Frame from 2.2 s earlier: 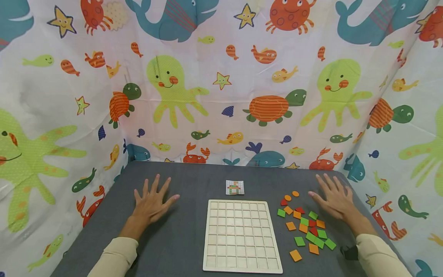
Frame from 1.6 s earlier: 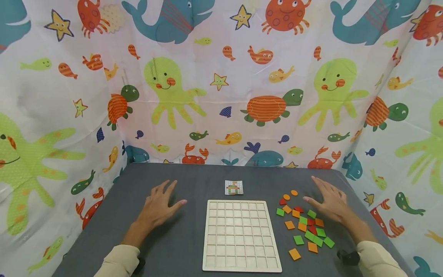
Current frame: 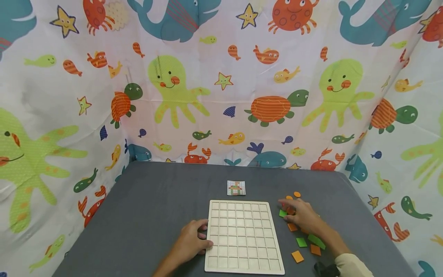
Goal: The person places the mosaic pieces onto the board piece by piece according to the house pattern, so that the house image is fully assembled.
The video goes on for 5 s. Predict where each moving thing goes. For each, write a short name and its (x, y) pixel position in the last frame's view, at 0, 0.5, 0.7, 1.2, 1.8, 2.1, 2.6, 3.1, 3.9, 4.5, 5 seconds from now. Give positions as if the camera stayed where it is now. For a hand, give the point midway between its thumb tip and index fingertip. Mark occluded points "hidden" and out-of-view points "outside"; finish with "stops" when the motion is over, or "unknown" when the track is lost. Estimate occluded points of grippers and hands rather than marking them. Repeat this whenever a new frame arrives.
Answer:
green square tile: (283, 213) (278, 213) (272, 215) (256, 223) (243, 228) (236, 232) (227, 236) (223, 239) stops
right hand: (281, 208) (277, 207) (271, 209) (256, 216) (242, 221) (235, 224) (226, 229) (222, 231) (244, 223) (278, 218) (296, 226)

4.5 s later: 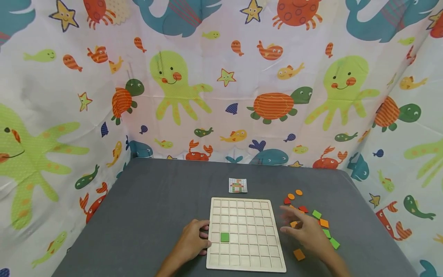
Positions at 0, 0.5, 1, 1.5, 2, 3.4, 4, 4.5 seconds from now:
green square tile: (303, 240) (303, 240) (303, 240) (302, 239) (299, 236) (262, 238) (249, 242) (240, 246)
right hand: (280, 216) (298, 224) (302, 232) (302, 234) (299, 232) (263, 230) (249, 235) (239, 241)

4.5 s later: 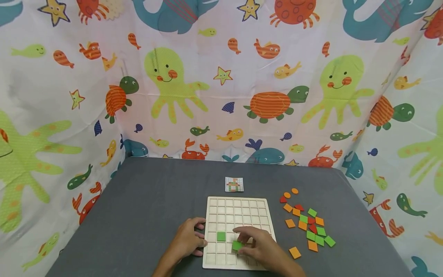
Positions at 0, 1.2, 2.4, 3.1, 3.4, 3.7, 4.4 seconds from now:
green square tile: (237, 245) (223, 246) stops
right hand: (236, 241) (223, 240) (222, 238) (250, 225) (269, 221) (286, 218) (315, 226)

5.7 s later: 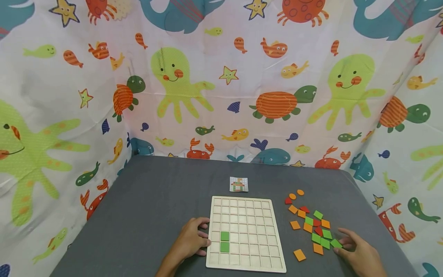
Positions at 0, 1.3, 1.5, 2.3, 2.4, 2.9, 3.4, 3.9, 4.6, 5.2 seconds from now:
green square tile: (336, 244) (304, 237) (296, 237) (267, 241) (263, 243) (248, 249) (238, 254) (229, 257) (224, 259) (223, 258)
right hand: (337, 242) (305, 230) (296, 230) (266, 235) (262, 236) (247, 242) (236, 247) (227, 251) (223, 252) (237, 245)

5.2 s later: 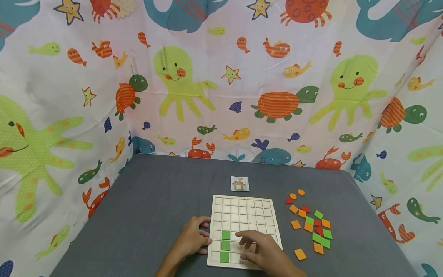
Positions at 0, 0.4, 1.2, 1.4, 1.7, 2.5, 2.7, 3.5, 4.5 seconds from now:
orange square tile: (300, 254) (300, 254) (300, 254) (300, 254) (300, 254) (300, 252) (297, 246) (273, 243) (245, 253)
right hand: (238, 244) (259, 238) (288, 238) (292, 240) (294, 245) (298, 246) (296, 241) (272, 236) (245, 247)

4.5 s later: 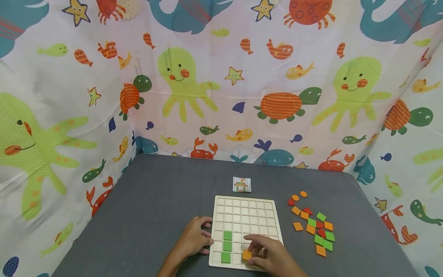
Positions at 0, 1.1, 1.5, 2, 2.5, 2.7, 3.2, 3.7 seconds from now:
orange square tile: (247, 255) (238, 258) stops
right hand: (247, 248) (237, 251) (237, 253) (244, 249) (263, 241) (273, 238) (297, 237) (310, 239)

